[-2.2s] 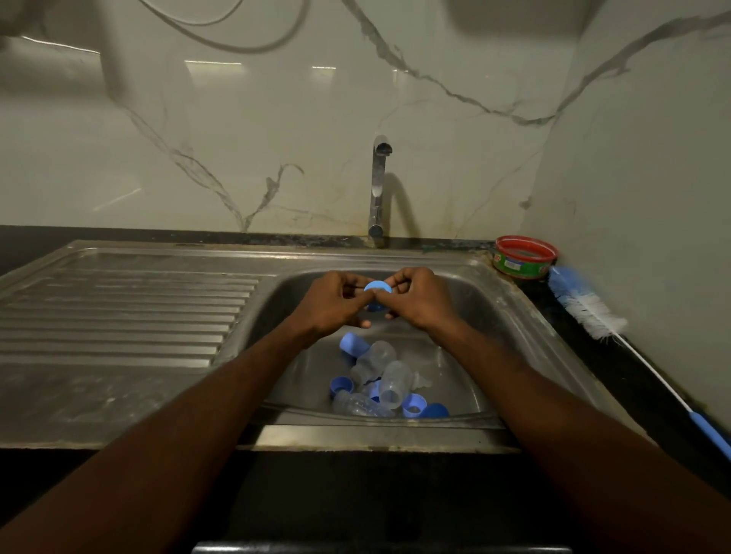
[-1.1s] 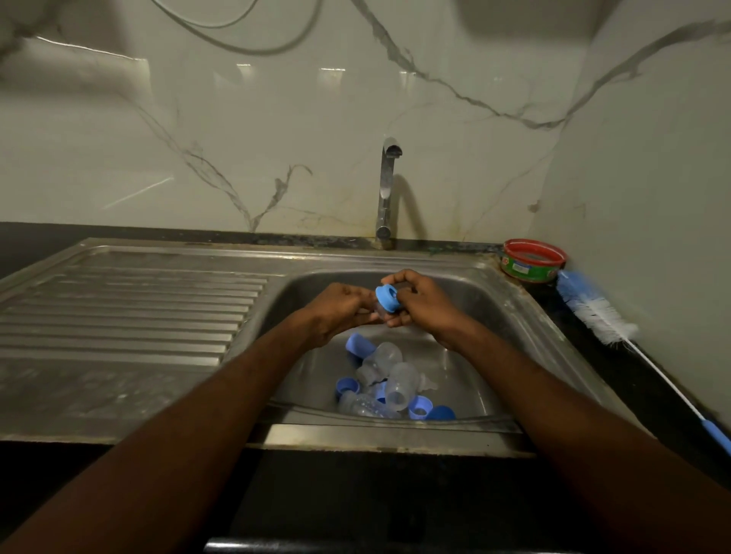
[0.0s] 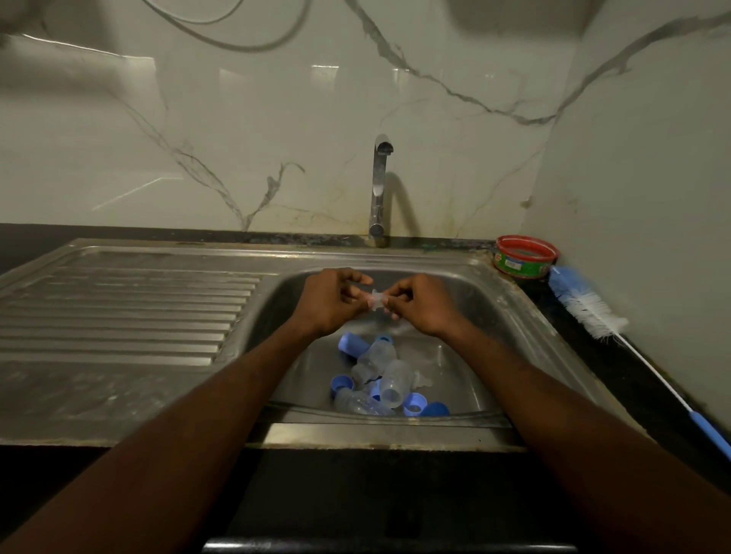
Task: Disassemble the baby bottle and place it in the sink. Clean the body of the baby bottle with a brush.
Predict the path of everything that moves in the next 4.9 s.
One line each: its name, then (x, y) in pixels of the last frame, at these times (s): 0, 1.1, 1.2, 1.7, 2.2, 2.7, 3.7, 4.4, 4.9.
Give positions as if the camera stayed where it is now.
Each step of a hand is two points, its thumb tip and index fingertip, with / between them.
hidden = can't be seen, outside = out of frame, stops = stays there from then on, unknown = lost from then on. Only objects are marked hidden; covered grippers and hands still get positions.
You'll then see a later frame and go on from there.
blue and white bottle brush: (621, 339) (621, 339) (621, 339) (621, 339) (621, 339) (621, 339) (621, 339) (621, 339) (597, 305)
left hand: (368, 303)/(366, 283) (367, 298)/(348, 273) (366, 299)/(346, 274) (342, 298)/(333, 280) (349, 297)/(353, 291) (361, 253)/(358, 246) (362, 293)/(350, 284) (379, 339)/(384, 326) (384, 362)/(376, 331)
right hand: (385, 300)/(384, 302) (374, 302)/(377, 310) (372, 303)/(377, 311) (388, 307)/(391, 307) (390, 297)/(400, 305) (392, 307)/(405, 311) (401, 313)/(407, 313) (600, 326)/(621, 312) (590, 339)/(605, 312)

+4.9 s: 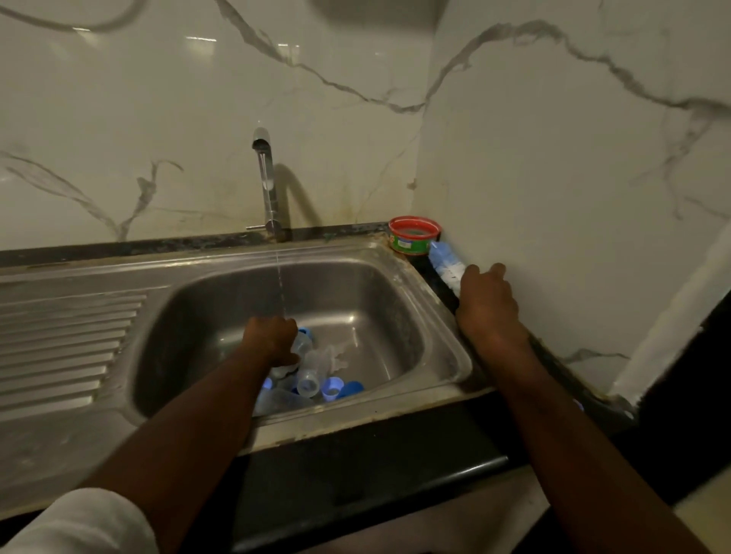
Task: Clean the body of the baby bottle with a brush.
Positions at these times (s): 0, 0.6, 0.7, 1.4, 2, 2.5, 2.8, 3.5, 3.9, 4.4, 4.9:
clear baby bottle body: (296, 348) (301, 344) (298, 343) (281, 264) (273, 251) (286, 264) (279, 263) (311, 272) (300, 267) (306, 268) (295, 258)
blue and white bottle brush: (457, 278) (502, 314) (498, 303) (391, 258) (390, 263) (365, 268) (359, 264) (357, 267) (353, 264) (363, 261) (364, 257)
left hand: (299, 354)/(288, 326) (298, 364)/(290, 332) (295, 358)/(285, 331) (292, 271)/(271, 256) (271, 242)/(278, 242) (297, 268)/(283, 253) (293, 265)/(284, 251) (319, 282)/(310, 258) (310, 272)/(303, 252) (318, 274)/(311, 249) (304, 259)/(301, 245)
right hand: (464, 302)/(474, 278) (455, 292)/(474, 273) (452, 281)/(470, 268) (346, 249)/(364, 240) (346, 249)/(363, 242) (336, 255)/(341, 248) (330, 250)/(332, 247) (328, 250)/(330, 241) (326, 249)/(329, 239) (332, 244)/(337, 234) (339, 242)/(343, 235)

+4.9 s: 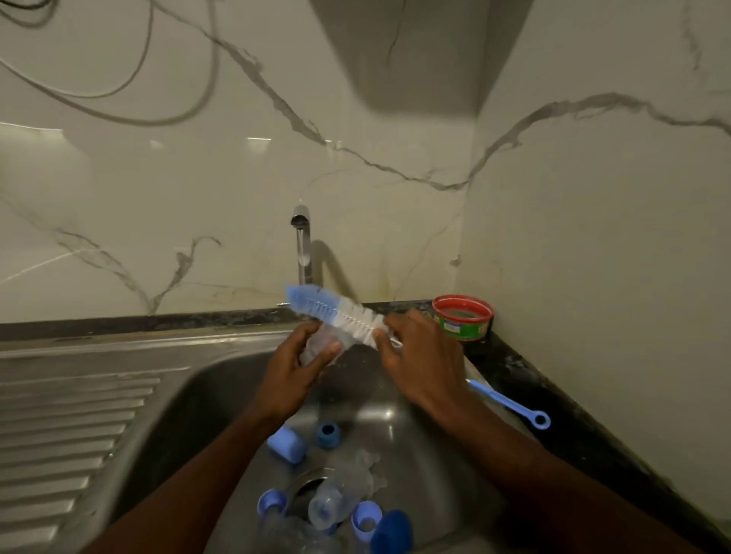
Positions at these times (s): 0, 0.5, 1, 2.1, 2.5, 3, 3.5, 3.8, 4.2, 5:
clear baby bottle body: (326, 344) (308, 333) (310, 328) (305, 332) (320, 336) (311, 342) (292, 344) (310, 339) (319, 335) (307, 338)
blue and white bottle brush: (413, 353) (425, 358) (412, 354) (420, 353) (407, 357) (408, 363) (395, 370) (385, 355) (388, 346) (396, 348)
left hand: (336, 345)/(334, 328) (315, 341)/(296, 324) (308, 327)/(314, 331) (306, 333)/(296, 323) (306, 325)/(317, 321) (293, 327)/(306, 320) (269, 316)/(300, 314) (289, 321)/(313, 322) (307, 319)/(326, 319) (280, 315)/(319, 322)
right hand: (378, 326)/(383, 318) (382, 330)/(388, 317) (370, 327)/(377, 319) (375, 328)/(380, 315) (369, 329)/(371, 320) (365, 336)/(365, 319) (354, 345)/(352, 332) (354, 329)/(355, 321) (358, 323)/(360, 311) (360, 324)/(360, 315)

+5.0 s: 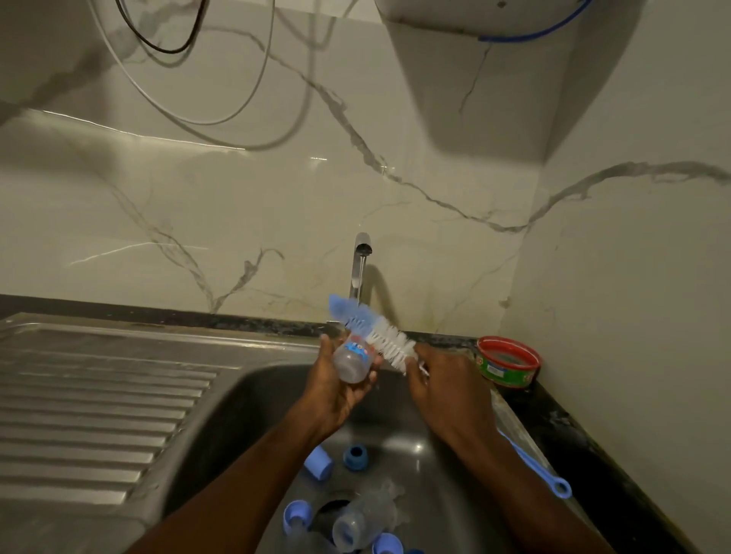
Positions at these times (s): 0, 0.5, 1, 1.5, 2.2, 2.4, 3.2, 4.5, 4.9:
clear baby bottle body: (354, 359) (360, 351) (362, 350) (368, 353) (367, 358) (372, 361) (365, 364) (370, 360) (373, 358)
blue and white bottle brush: (441, 384) (448, 383) (446, 383) (453, 385) (448, 387) (455, 391) (455, 395) (457, 392) (453, 386)
left hand: (333, 333)/(366, 344) (354, 336)/(368, 341) (338, 335)/(362, 343) (357, 340)/(377, 346) (358, 337)/(376, 341) (372, 353)/(381, 347) (389, 377)/(366, 347) (381, 371)/(377, 355) (356, 346)/(380, 364)
right hand: (408, 354)/(409, 345) (416, 352)/(418, 341) (413, 354)/(418, 345) (419, 352)/(423, 343) (417, 358)/(419, 350) (422, 358)/(426, 348) stops

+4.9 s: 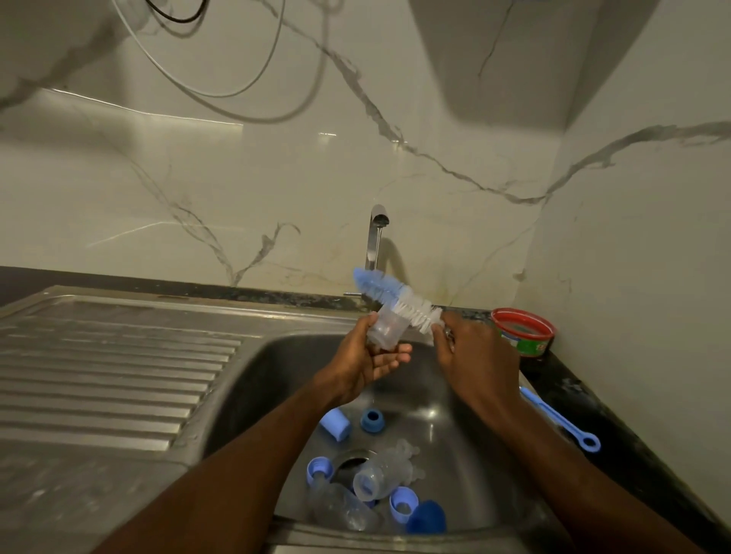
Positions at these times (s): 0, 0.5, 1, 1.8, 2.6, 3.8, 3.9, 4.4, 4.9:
clear baby bottle body: (389, 327) (386, 346) (379, 343) (388, 345) (357, 334) (391, 339) (377, 325) (372, 322) (363, 323)
blue and white bottle brush: (468, 352) (468, 350) (460, 356) (458, 360) (463, 363) (466, 359) (473, 362) (469, 365) (471, 370)
left hand: (373, 316)/(396, 333) (396, 345)/(393, 332) (391, 352)/(378, 334) (394, 361)/(383, 333) (371, 340)/(354, 320) (400, 354)/(395, 318) (388, 342)/(379, 310) (389, 336)/(372, 307) (382, 332)/(368, 317)
right hand: (437, 323)/(441, 316) (430, 331)/(432, 321) (423, 337)/(424, 337) (424, 341)/(424, 336) (426, 340)/(429, 331) (430, 328)/(429, 287) (434, 331)/(434, 293) (431, 333)/(432, 290) (421, 339)/(419, 302)

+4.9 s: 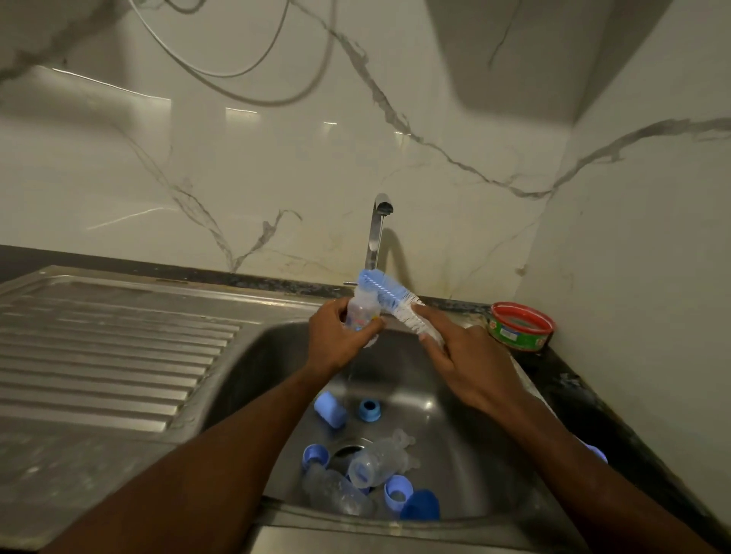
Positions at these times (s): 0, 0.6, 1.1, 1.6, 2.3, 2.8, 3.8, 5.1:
clear baby bottle body: (363, 312) (380, 330) (382, 336) (360, 325) (396, 337) (399, 346) (374, 329) (378, 319)
blue and white bottle brush: (471, 361) (467, 362) (456, 355) (460, 351) (455, 347) (458, 349) (455, 350) (481, 353)
left hand: (382, 322)/(368, 306) (394, 342)/(381, 323) (391, 349)/(380, 332) (373, 332)/(357, 323) (409, 352)/(398, 334) (410, 362)/(399, 345) (398, 338)/(383, 313) (399, 334)/(390, 308)
right hand: (422, 329)/(421, 292) (422, 341)/(419, 322) (413, 341)/(418, 325) (417, 334)/(419, 326) (416, 325)/(421, 318) (418, 332)/(422, 319) (416, 325)/(424, 322) (445, 320)/(456, 331)

